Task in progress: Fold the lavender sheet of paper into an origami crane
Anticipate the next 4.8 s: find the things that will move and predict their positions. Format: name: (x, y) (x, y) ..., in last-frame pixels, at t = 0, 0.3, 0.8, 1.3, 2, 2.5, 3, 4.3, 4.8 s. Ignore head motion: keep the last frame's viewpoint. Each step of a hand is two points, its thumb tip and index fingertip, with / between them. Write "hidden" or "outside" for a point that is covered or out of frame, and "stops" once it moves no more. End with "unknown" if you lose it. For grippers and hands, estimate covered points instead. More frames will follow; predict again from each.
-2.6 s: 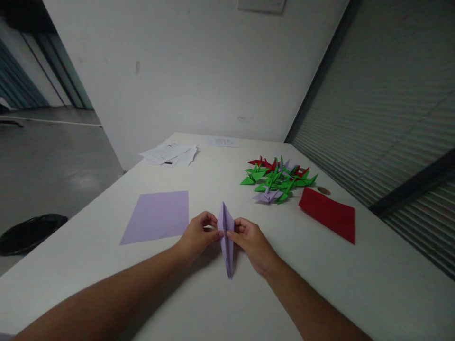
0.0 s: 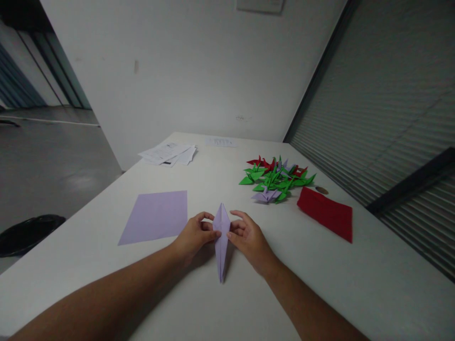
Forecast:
left hand: (224, 233)/(213, 222) (222, 229)/(206, 224) (218, 229)/(219, 225) (224, 234)/(220, 229) (225, 237)/(220, 231) (223, 235)/(220, 234) (223, 234)/(220, 234) (225, 234)/(218, 238) (224, 233)/(218, 237)
right hand: (226, 234)/(229, 215) (228, 241)/(220, 227) (227, 234)/(223, 227) (229, 234)/(224, 227) (228, 234)/(225, 230) (228, 233)/(227, 234) (226, 232)/(225, 235) (226, 231)/(231, 237) (226, 233)/(232, 238)

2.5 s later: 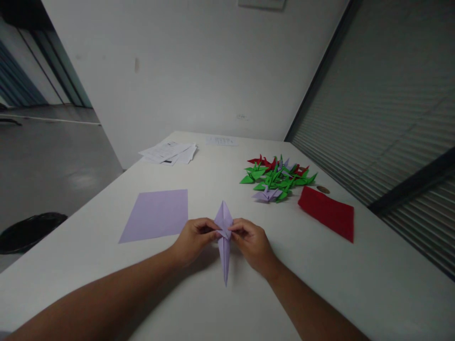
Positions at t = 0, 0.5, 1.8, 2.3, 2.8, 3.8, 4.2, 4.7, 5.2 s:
partly folded lavender paper crane: (224, 237) (223, 236) (225, 236) (225, 235) (225, 235) (226, 236) (225, 236) (224, 237) (221, 249)
left hand: (224, 234)/(221, 233) (224, 233)/(220, 233) (226, 233)/(219, 237) (225, 232)/(218, 236) (227, 233)/(218, 235) (226, 233)/(209, 231) (226, 233)/(205, 235) (224, 234)/(206, 233) (223, 227)/(207, 219)
right hand: (228, 232)/(227, 233) (227, 230)/(225, 234) (227, 230)/(231, 236) (226, 232)/(233, 237) (226, 232)/(233, 236) (226, 230)/(238, 227) (226, 230)/(236, 226) (224, 232)/(233, 226) (218, 246)/(225, 231)

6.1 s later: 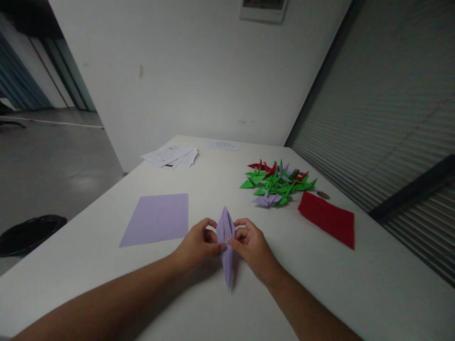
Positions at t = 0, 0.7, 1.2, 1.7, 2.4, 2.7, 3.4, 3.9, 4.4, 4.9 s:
partly folded lavender paper crane: (227, 243) (224, 244) (224, 241) (227, 238) (221, 239) (221, 234) (220, 235) (224, 236) (223, 231) (223, 224)
left hand: (228, 246)/(216, 231) (226, 242)/(213, 227) (224, 236)/(210, 229) (222, 237)/(221, 236) (225, 234)/(219, 223) (222, 233)/(215, 221) (224, 239)/(222, 228) (221, 235)/(215, 227) (224, 241)/(218, 234) (223, 237)/(218, 238)
right hand: (226, 239)/(233, 227) (224, 241)/(233, 229) (226, 239)/(234, 228) (227, 238)/(233, 234) (228, 247)/(220, 237) (230, 241)/(225, 233) (231, 241)/(219, 235) (234, 237)/(224, 234) (231, 238)/(222, 234) (228, 236)/(228, 239)

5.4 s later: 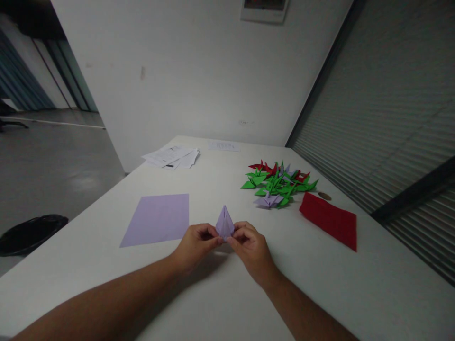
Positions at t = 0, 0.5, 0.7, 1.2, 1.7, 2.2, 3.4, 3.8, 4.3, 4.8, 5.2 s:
partly folded lavender paper crane: (225, 225) (224, 227) (225, 228) (223, 230) (219, 235) (219, 239) (220, 240) (219, 241) (220, 246) stops
left hand: (225, 239)/(218, 241) (225, 240)/(216, 240) (225, 239)/(211, 238) (225, 242)/(211, 236) (224, 239)/(211, 223) (224, 235)/(211, 220) (224, 237)/(215, 221) (227, 241)/(215, 223) (218, 241)/(216, 240) (216, 237)/(214, 240) (216, 235)/(211, 237)
right hand: (228, 237)/(232, 243) (228, 237)/(235, 244) (227, 237)/(236, 236) (226, 240)/(235, 220) (222, 246)/(230, 223) (221, 250)/(228, 225) (222, 250)/(227, 228) (222, 251)/(226, 229) (224, 250)/(228, 227) (224, 249)/(228, 227) (226, 246)/(229, 226)

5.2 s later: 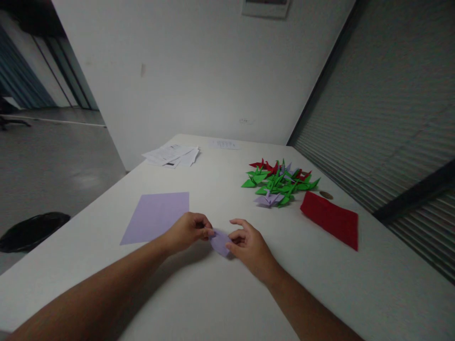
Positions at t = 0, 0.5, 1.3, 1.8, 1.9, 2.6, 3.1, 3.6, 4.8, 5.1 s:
partly folded lavender paper crane: (220, 242) (221, 241) (222, 247) (222, 244) (222, 242) (223, 235) (223, 230) (225, 231) (221, 226) (221, 226)
left hand: (215, 232)/(210, 234) (216, 229)/(206, 229) (220, 248)/(218, 245) (219, 235)/(217, 242) (218, 234)/(218, 241) (212, 220)/(214, 223) (224, 241)/(218, 224) (225, 240)/(216, 229) (220, 232)/(211, 224) (221, 236)/(216, 235)
right hand: (225, 244)/(229, 224) (226, 240)/(232, 222) (226, 246)/(227, 226) (227, 241)/(231, 223) (227, 240)/(232, 223) (229, 235)/(236, 223) (222, 241)/(228, 228) (224, 238)/(229, 229) (225, 237)/(223, 234) (223, 240)/(223, 236)

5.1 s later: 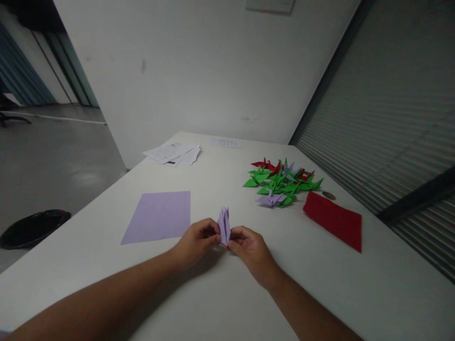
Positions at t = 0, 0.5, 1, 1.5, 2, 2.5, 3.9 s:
left hand: (224, 238)/(218, 236) (224, 239)/(221, 237) (224, 245)/(226, 239) (225, 245)/(228, 239) (225, 244)/(230, 239) (226, 241)/(215, 234) (225, 246)/(219, 239)
right hand: (226, 242)/(226, 237) (227, 242)/(226, 235) (232, 246)/(227, 240) (232, 248)/(225, 238) (227, 245)/(227, 241) (230, 239)/(235, 236) (232, 242)/(236, 243)

